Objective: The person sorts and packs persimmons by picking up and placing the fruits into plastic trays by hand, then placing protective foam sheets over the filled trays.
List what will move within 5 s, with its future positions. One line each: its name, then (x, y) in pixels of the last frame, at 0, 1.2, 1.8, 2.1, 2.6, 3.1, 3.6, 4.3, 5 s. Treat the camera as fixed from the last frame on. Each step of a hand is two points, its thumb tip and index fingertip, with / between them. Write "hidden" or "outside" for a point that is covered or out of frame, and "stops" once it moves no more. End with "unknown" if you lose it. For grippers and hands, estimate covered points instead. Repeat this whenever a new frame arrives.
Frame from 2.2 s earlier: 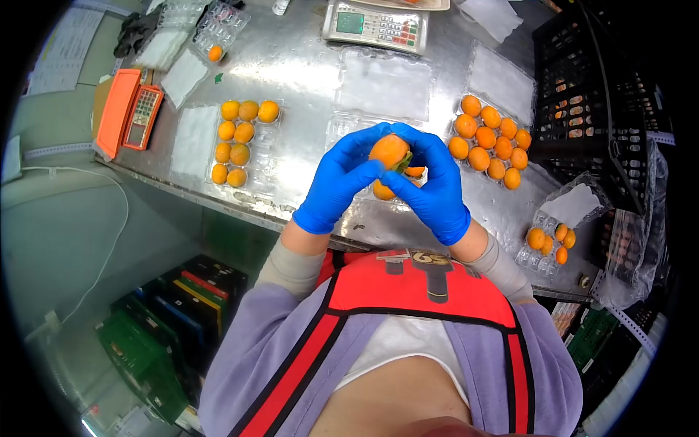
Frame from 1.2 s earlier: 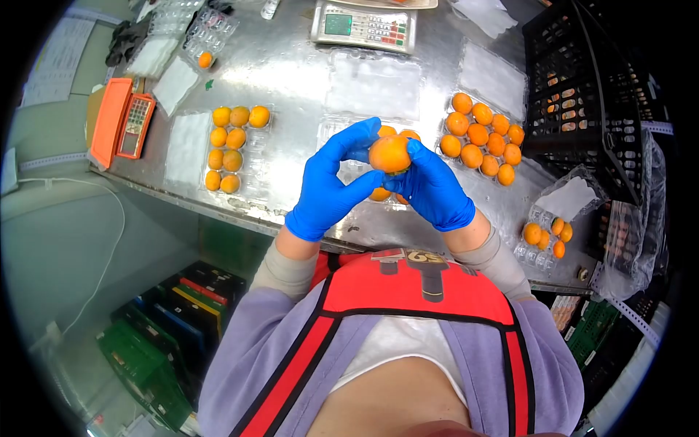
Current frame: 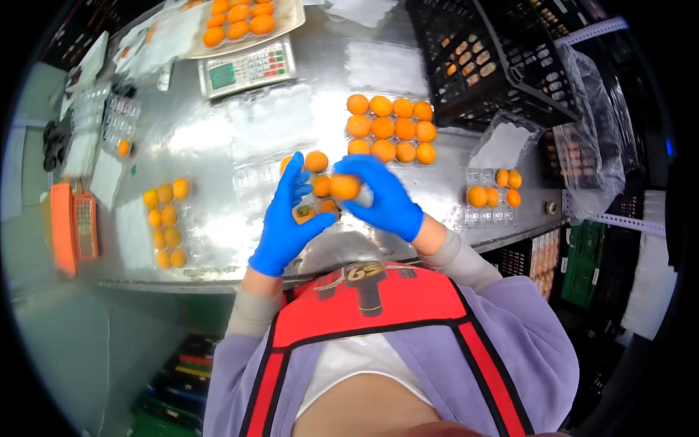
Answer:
orange persimmon: (345, 186) (473, 180) stops
orange persimmon: (321, 186) (321, 186) (321, 194) (315, 203) (294, 218) (177, 221) (183, 217) stops
left hand: (331, 217)/(302, 160) (306, 232)/(294, 203) (309, 236)/(299, 211) (309, 226)/(288, 189) (299, 233)/(289, 194) (187, 227)/(165, 212) (189, 221)/(170, 209) (208, 219)/(190, 195) (295, 230)/(270, 182)
right hand: (349, 201)/(343, 168) (375, 191)/(368, 172) (322, 203)/(328, 185) (325, 216)/(319, 189) (295, 230)/(284, 199) (309, 217)/(305, 173) (323, 208)/(322, 166) (331, 229)/(319, 203) (330, 232)/(320, 174)

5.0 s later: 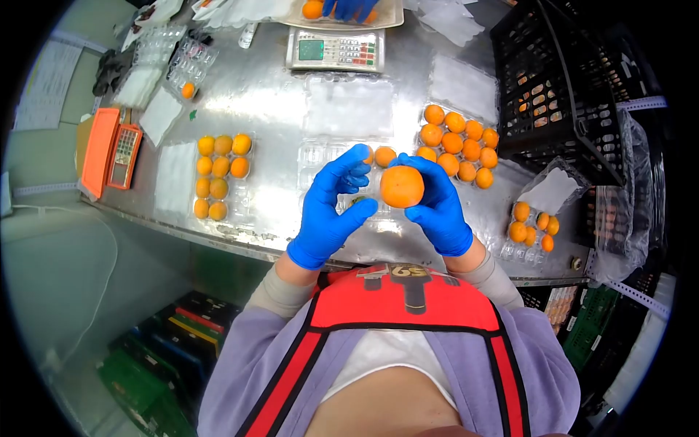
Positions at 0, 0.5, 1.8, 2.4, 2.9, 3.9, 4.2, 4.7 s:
orange persimmon: (402, 187) (402, 196) (376, 171) (395, 175) (400, 179) (403, 181) (399, 166) (397, 161)
left hand: (370, 206)/(359, 153) (387, 218)/(395, 159) (378, 198)/(370, 145) (394, 195)/(395, 153) (403, 205)/(397, 156) (406, 192)/(405, 172) (402, 175)/(401, 154) (401, 176)/(397, 146)
right hand: (404, 217)/(407, 161) (423, 181)/(385, 169) (392, 189)/(385, 156) (405, 179)/(399, 158) (422, 182)/(411, 165) (452, 186)/(439, 181) (468, 142)/(468, 133) (443, 122)/(445, 104)

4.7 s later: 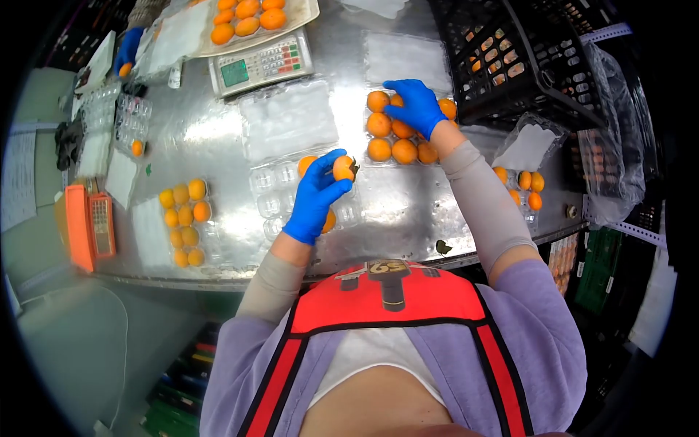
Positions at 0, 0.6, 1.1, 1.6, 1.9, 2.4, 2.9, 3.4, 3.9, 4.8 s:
orange persimmon: (344, 168) (341, 161) (376, 146) (346, 142) (344, 137) (371, 99) (380, 102) stops
orange persimmon: (378, 102) (378, 102) (378, 102) (378, 102) (375, 101) (410, 109) (440, 163) (440, 164) (517, 182) (514, 176)
left hand: (349, 184)/(340, 153) (346, 175)/(336, 145) (379, 156)/(376, 121) (351, 156)/(344, 129) (352, 151)/(340, 124) (376, 109)/(369, 83) (383, 109)/(379, 87) (383, 124)/(373, 101) (313, 141)/(297, 121) (265, 193)/(251, 180)
right hand: (388, 107)/(387, 86) (433, 78)/(433, 65) (467, 139)/(465, 130) (395, 119)/(393, 105) (373, 107)/(378, 93) (404, 119)/(414, 87) (433, 173)/(450, 144) (432, 175)/(448, 147) (509, 183)/(522, 179) (509, 178)/(514, 178)

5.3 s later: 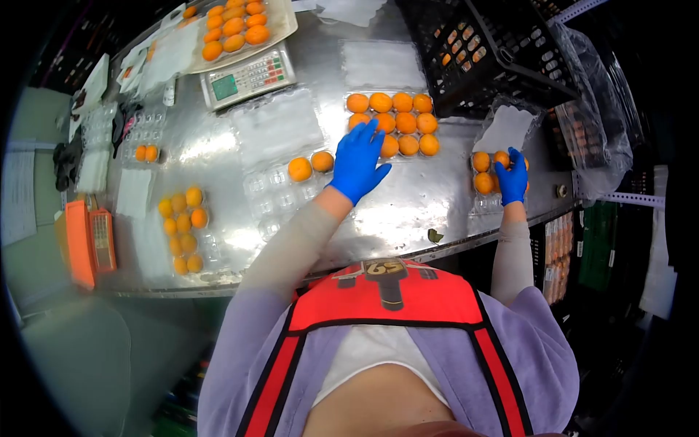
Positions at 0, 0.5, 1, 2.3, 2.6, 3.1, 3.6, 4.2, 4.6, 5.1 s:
orange persimmon: (501, 161) (429, 149) (386, 145) stops
orange persimmon: (387, 146) (372, 141) (342, 163) (498, 159) stops
persimmon with green calyx: (315, 217) (315, 217) (315, 217) (315, 217) (315, 217) (315, 217) (313, 213) (314, 191) (324, 182) (313, 183)
left hand: (386, 163)/(383, 134) (378, 154)/(368, 126) (350, 175)/(332, 149) (278, 203)/(256, 185) (273, 203)/(254, 185) (272, 200)/(253, 184) (319, 224)/(307, 200) (293, 201)/(322, 163) (305, 186)/(321, 155) (322, 197)/(308, 165)
right hand: (497, 163)/(509, 149) (426, 162)/(437, 141) (391, 161)/(398, 143) (495, 160)/(503, 149) (499, 157)/(502, 151) (501, 153)/(503, 150) (492, 157)/(497, 145) (331, 222)/(322, 149) (326, 202)/(333, 132) (321, 205)/(308, 154)

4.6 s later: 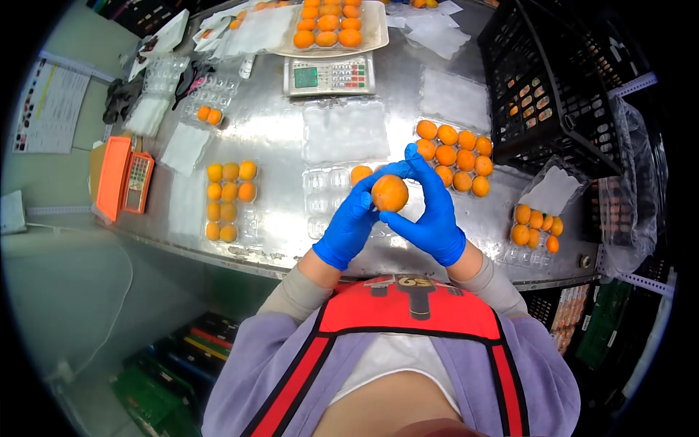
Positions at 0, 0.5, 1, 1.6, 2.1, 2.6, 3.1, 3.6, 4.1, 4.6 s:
persimmon with green calyx: (390, 193) (378, 191) (377, 177) (393, 182) (397, 181) (394, 187) (396, 194) (546, 237) stops
left hand: (375, 191)/(391, 168) (382, 207)/(376, 173) (374, 185)/(372, 160) (371, 178)/(379, 162) (369, 177)/(390, 167) (395, 215)/(388, 158) (402, 211)/(402, 174) (410, 213)/(410, 165) (299, 192)/(280, 178) (329, 196)/(311, 173)
right hand: (388, 212)/(415, 151) (380, 214)/(386, 164) (389, 206)/(415, 154) (392, 204)/(419, 148) (397, 203)/(429, 145) (398, 205)/(416, 151) (407, 216)/(418, 175) (544, 244)/(548, 237) (546, 245)/(554, 236) (431, 216)/(434, 196)

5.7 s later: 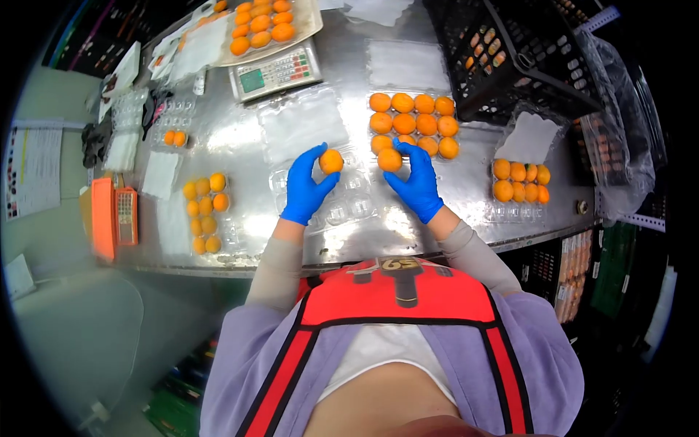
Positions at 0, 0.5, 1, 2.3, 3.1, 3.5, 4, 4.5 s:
orange persimmon: (331, 162) (403, 195) (539, 213) stops
orange persimmon: (390, 160) (411, 178) (411, 178) (384, 163) (378, 144) (413, 116) (433, 119) (433, 119)
orange persimmon: (444, 106) (444, 106) (444, 106) (444, 106) (432, 117) (466, 135) (525, 195) (461, 138)
clear plastic clamshell tray: (412, 104) (412, 104) (412, 104) (411, 104) (400, 113) stops
left hand: (338, 176)/(324, 148) (406, 207)/(398, 178) (397, 190)/(393, 164) (389, 176)/(383, 147) (386, 161)/(376, 128) (418, 131)/(413, 102) (430, 112)/(427, 96) (416, 119)/(411, 103)
right hand: (389, 172)/(398, 146) (402, 213)/(406, 184) (530, 207)/(544, 211) (449, 134)/(461, 120) (430, 124)/(432, 102) (460, 145)/(473, 125) (518, 199)/(533, 188) (456, 150)/(471, 129)

